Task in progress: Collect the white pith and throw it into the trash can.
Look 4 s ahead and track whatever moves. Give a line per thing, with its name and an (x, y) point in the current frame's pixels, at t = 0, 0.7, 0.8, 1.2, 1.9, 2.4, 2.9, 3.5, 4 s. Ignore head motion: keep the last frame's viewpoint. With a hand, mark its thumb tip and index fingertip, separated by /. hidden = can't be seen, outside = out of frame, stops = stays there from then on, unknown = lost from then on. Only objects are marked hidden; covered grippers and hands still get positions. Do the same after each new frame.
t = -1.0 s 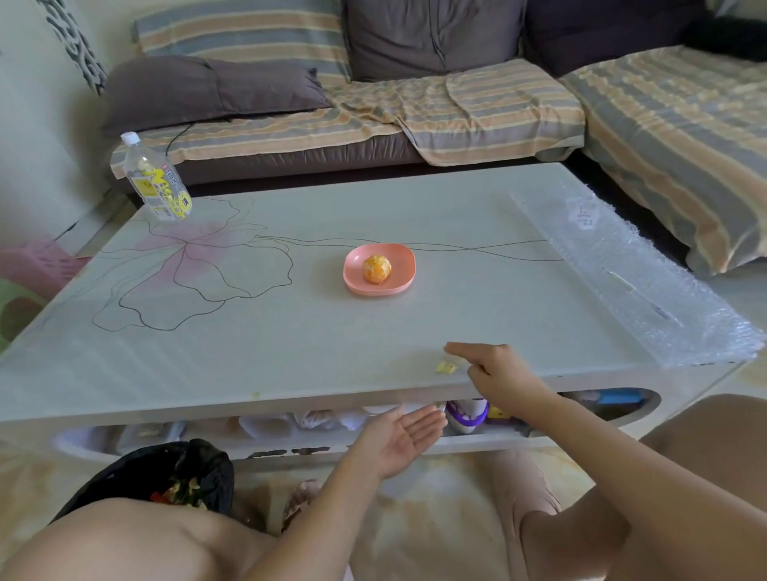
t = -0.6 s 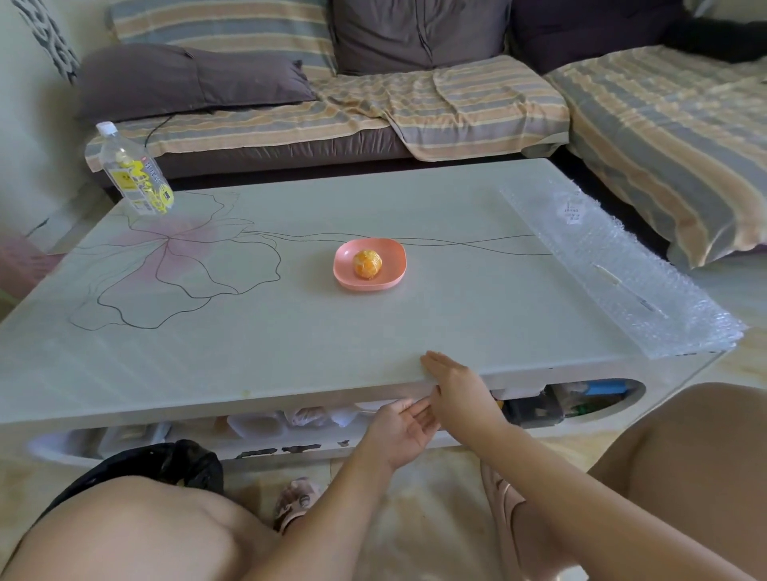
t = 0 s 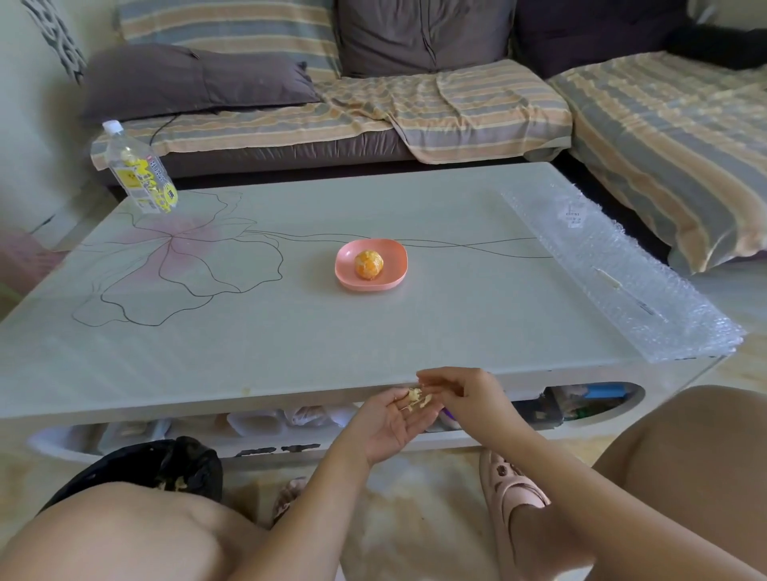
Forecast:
white citrus pith scraps: (416, 399) (400, 348) (393, 331) (327, 284) (161, 402) hidden hidden hidden hidden
left hand: (413, 393)/(430, 396) (403, 338)/(421, 337) (396, 322)/(416, 322) (324, 274)/(354, 270) (170, 381)/(195, 380) (71, 544)/outside (65, 513)/(91, 515) (94, 525)/(94, 488) (88, 522)/(86, 485)
right hand: (445, 393)/(418, 378) (412, 333)/(391, 299) (409, 312)/(388, 275) (349, 240)/(332, 208) (188, 302)/(185, 312) (136, 482)/(94, 478) (150, 482)/(113, 467) (163, 482)/(128, 463) (144, 479)/(115, 440)

